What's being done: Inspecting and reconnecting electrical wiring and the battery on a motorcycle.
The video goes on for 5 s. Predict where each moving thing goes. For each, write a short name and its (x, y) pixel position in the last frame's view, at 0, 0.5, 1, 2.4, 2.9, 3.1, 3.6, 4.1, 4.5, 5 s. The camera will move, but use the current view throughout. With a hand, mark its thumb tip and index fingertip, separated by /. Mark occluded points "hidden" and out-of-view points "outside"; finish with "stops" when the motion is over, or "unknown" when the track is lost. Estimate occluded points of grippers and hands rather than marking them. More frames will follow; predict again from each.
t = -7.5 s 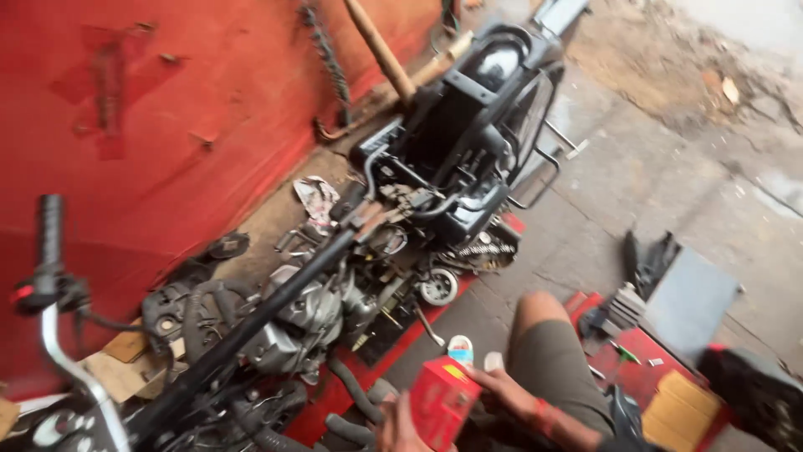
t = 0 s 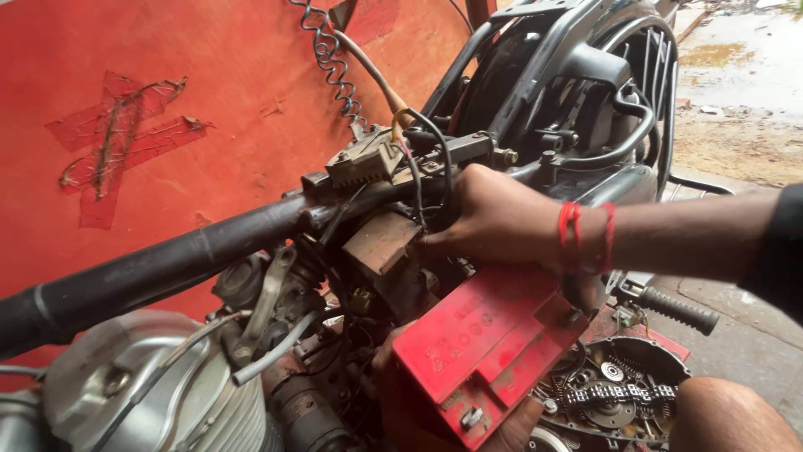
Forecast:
red Exide battery: hidden hidden (422, 318) hidden hidden hidden (423, 270) (419, 285) stops
cable with black plug connector: hidden hidden hidden hidden (485, 197) (466, 205) (496, 187) (477, 198) (489, 194) (500, 194)
right hand: (423, 248)/(453, 243) (447, 223)/(468, 221) (436, 214)/(480, 198) (487, 192)/(493, 170) (504, 206)/(506, 205) (490, 223)/(480, 215) (507, 208)/(508, 203) (506, 213)/(489, 205) (520, 216)/(501, 206) (535, 202)/(514, 198)

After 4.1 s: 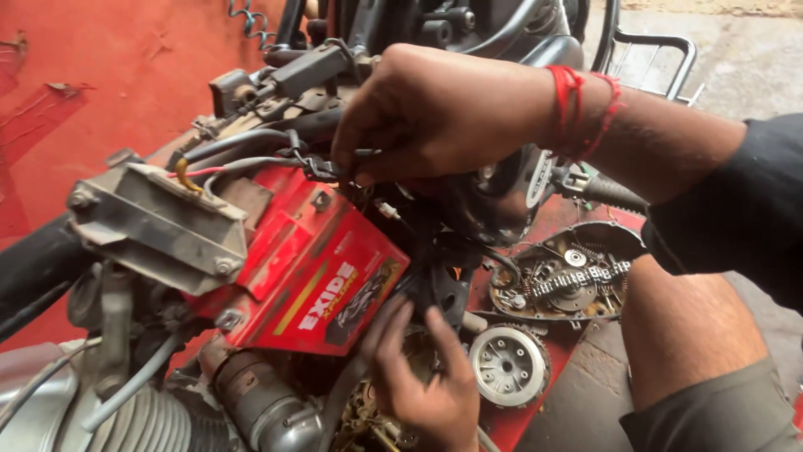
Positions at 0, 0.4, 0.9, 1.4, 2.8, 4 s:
red Exide battery: (307, 270) (307, 270) (307, 270) (307, 270) (307, 270) (291, 278)
cable with black plug connector: (320, 167) (330, 160) (332, 162) (361, 165) hidden hidden
left hand: (427, 308)/(390, 309) (505, 236)/(437, 215) (476, 251)/(383, 209) (454, 204)/(389, 165) (216, 363)/(180, 355) (291, 336)/(179, 323)
right hand: (363, 179)/(344, 171) (379, 179)/(359, 168) (399, 154)/(372, 154) (416, 137)/(384, 140) (389, 208)/(355, 182) (355, 205)/(352, 184)

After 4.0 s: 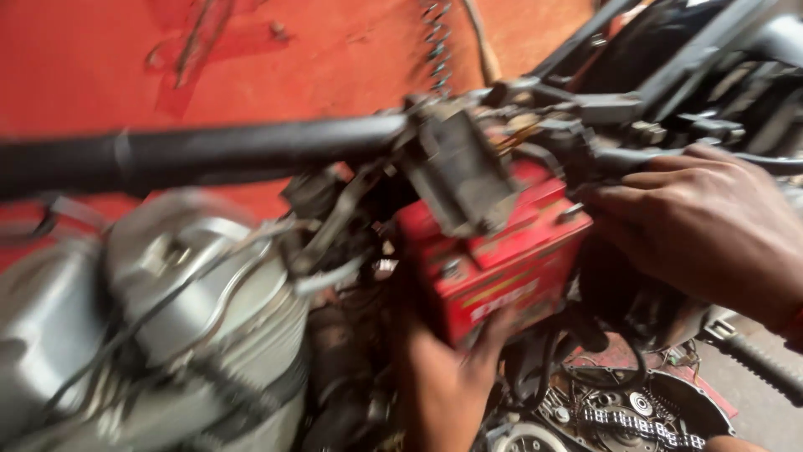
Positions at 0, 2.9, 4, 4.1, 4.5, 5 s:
cable with black plug connector: hidden (573, 255) (515, 296) (535, 302) (614, 285) (649, 283)
left hand: (514, 303)/(432, 240) (624, 382)/(585, 330) (529, 329)/(520, 318) (544, 341)/(541, 325) (535, 308)/(528, 280) (519, 232)/(523, 221)

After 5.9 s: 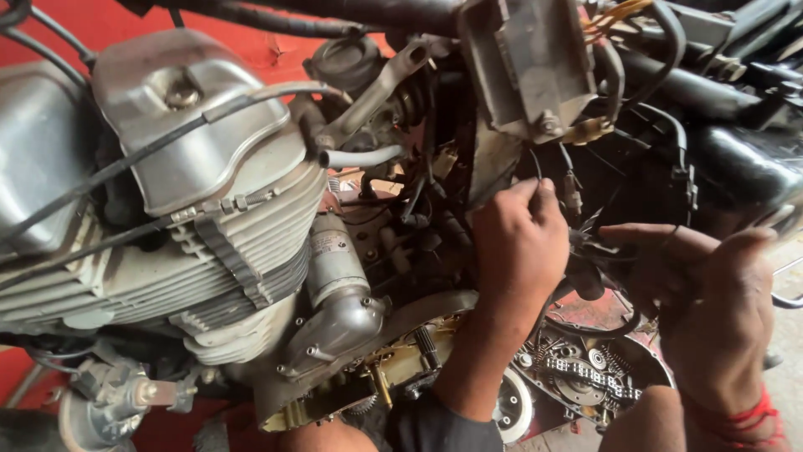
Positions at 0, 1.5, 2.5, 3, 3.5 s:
grey metal regulator-rectifier with bracket: (529, 65) (529, 65) (529, 65) (566, 59) (552, 73)
cable with black plug connector: (686, 186) hidden (784, 131) (776, 121) (768, 110)
left hand: (550, 178)/(549, 205) (501, 197)/(492, 177) (629, 200)/(657, 168) (668, 89)/(662, 113) (631, 169)/(702, 76)
right hand: (710, 232)/(605, 235) (630, 213)/(652, 180) (721, 174)/(793, 109) (728, 151)/outside (674, 200)/(692, 201)

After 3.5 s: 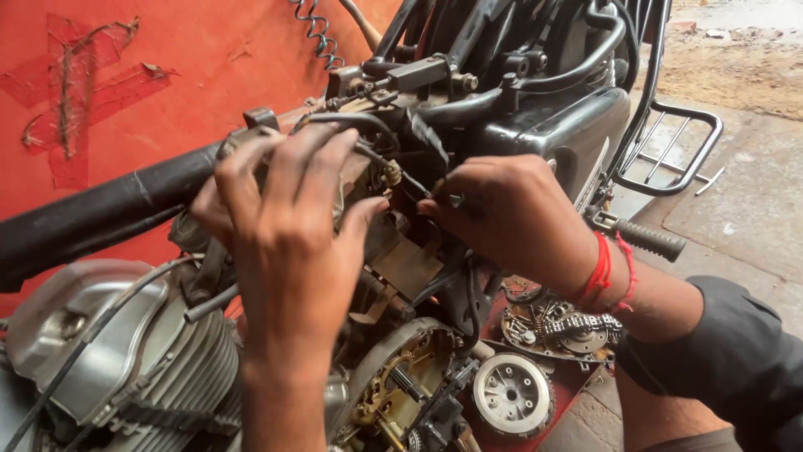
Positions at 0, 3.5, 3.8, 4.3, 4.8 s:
grey metal regulator-rectifier with bracket: (282, 176) hidden (352, 389) (398, 340) (407, 333)
right hand: (426, 210)/(442, 202) (472, 203)/(451, 213) (460, 206)/(440, 219) (457, 219)/(438, 233) (450, 228)/(438, 243)

